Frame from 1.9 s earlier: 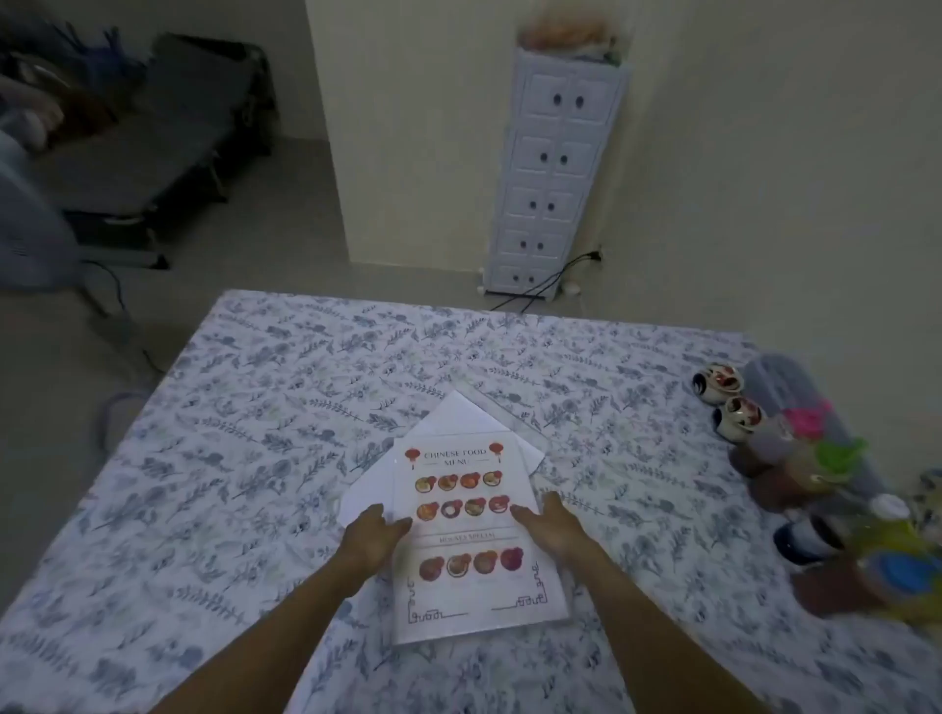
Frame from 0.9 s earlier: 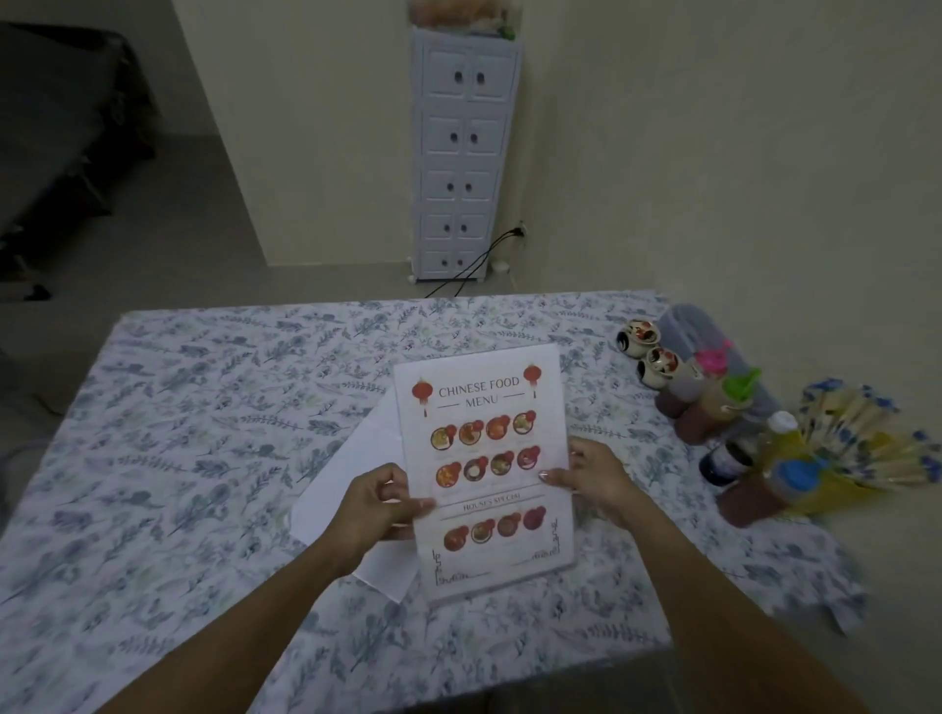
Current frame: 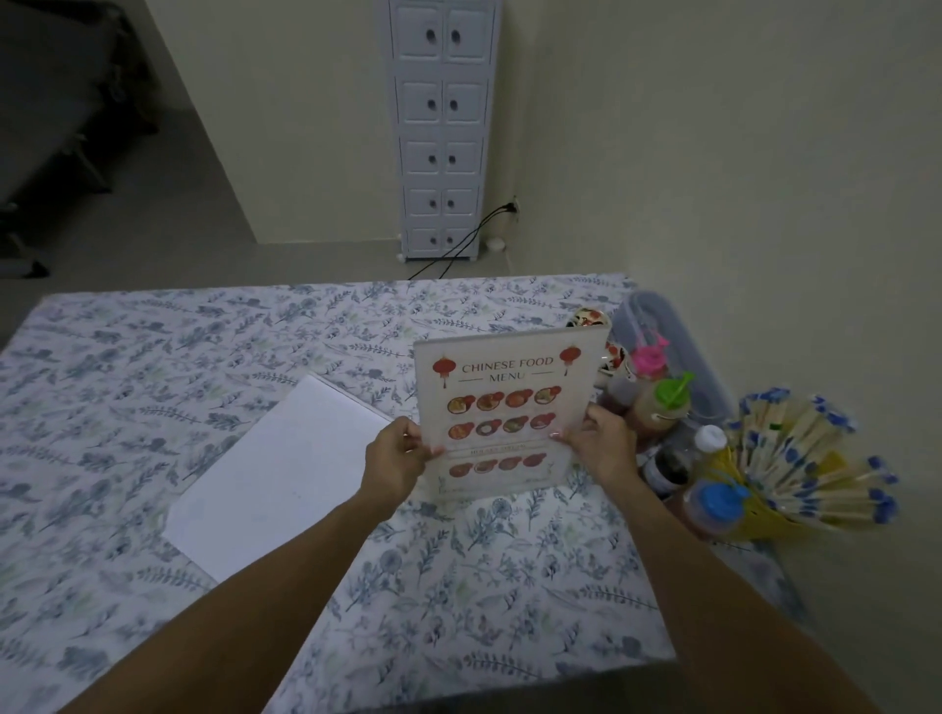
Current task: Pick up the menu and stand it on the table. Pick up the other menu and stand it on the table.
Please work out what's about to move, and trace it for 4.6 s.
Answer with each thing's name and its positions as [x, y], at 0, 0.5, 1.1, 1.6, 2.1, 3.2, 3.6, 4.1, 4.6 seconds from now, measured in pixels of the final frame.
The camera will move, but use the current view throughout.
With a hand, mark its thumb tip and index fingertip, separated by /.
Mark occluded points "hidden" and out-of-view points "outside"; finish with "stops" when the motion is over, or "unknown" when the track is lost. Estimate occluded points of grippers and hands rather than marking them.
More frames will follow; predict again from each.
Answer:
Thai food menu stand: [286, 486] [286, 486] [269, 481] [302, 485] [303, 481] [253, 471] [246, 415] [208, 437] [205, 443]
left hand: [436, 446]/[417, 448] [435, 445]/[432, 435] [364, 480]/[368, 421] [239, 487]/[249, 432] [227, 474]/[224, 431] [159, 442]/[185, 420] [149, 416]/[160, 405] [107, 456]/[112, 458] [112, 460]/[118, 459]
right hand: [550, 439]/[564, 423] [550, 434]/[567, 427] [499, 495]/[548, 462] [310, 511]/[361, 474] [283, 513]/[338, 497] [305, 492]/[306, 465] [306, 432]/[282, 442] [281, 432]/[302, 452] [281, 437]/[295, 455]

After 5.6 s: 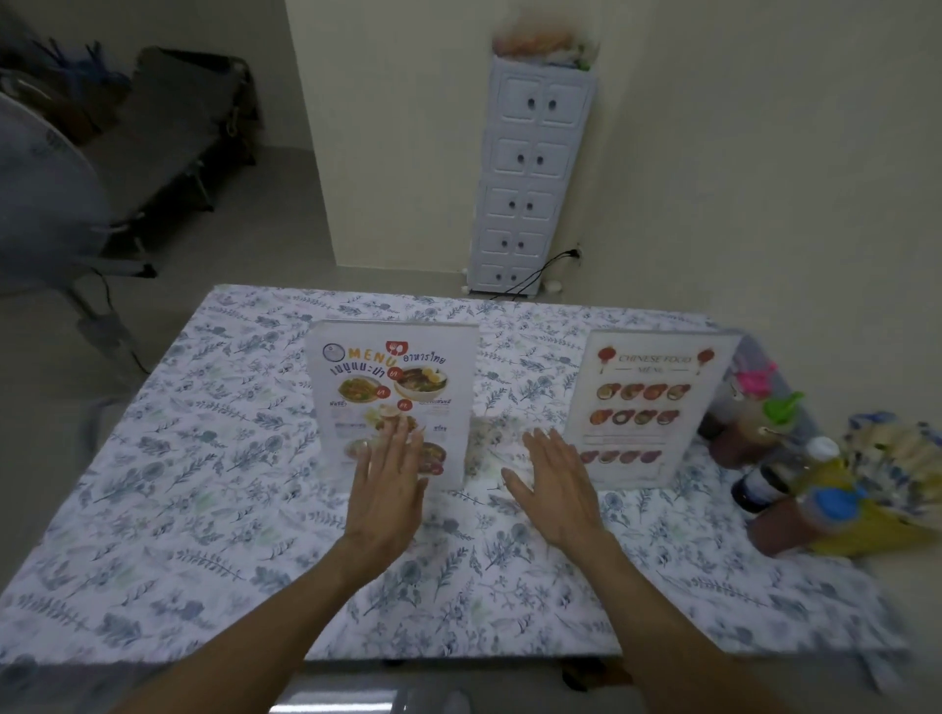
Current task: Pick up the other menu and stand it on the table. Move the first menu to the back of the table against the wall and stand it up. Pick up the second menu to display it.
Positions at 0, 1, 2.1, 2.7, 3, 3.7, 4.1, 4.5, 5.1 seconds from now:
Chinese food menu stand: [639, 409] [636, 407] [681, 250] [680, 272] stops
left hand: [426, 471]/[418, 424] [610, 411]/[579, 384] [650, 246]/[637, 242] [654, 266]/[647, 261] [654, 270]/[646, 267] [643, 290]/[614, 277] [641, 295]/[613, 270] [617, 340]/[584, 302] [404, 460]/[371, 412]
right hand: [512, 466]/[533, 430] [682, 412]/[684, 402] [722, 257]/[722, 255] [710, 280]/[711, 275] [711, 283]/[711, 278] [716, 280]/[735, 281] [708, 287]/[731, 271] [675, 332]/[703, 310] [479, 449]/[512, 398]

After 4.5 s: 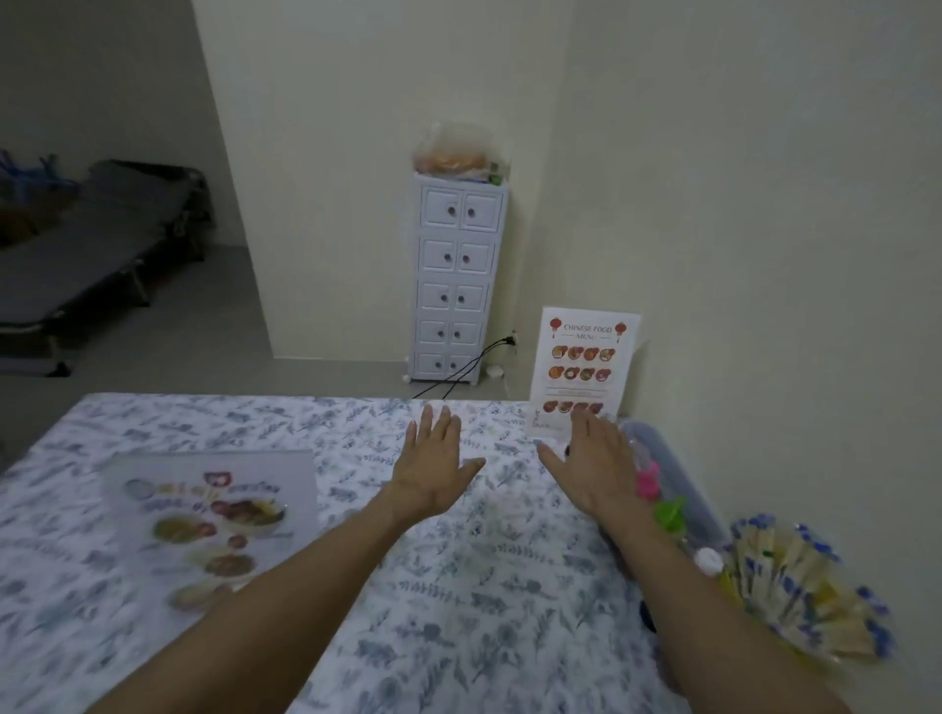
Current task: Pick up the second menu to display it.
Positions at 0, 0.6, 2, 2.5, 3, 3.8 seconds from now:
Thai food menu stand: [218, 545] [218, 545] [115, 374] [100, 340] [112, 345] [110, 347]
left hand: [480, 453]/[452, 410] [209, 620]/[184, 555] [37, 387]/[28, 382] [39, 350]/[25, 342] [59, 358]/[48, 350] [49, 363]/[44, 354]
right hand: [540, 441]/[573, 415] [306, 598]/[359, 526] [167, 383]/[179, 382] [144, 348]/[156, 346] [149, 353]/[161, 351] [131, 364]/[170, 359]

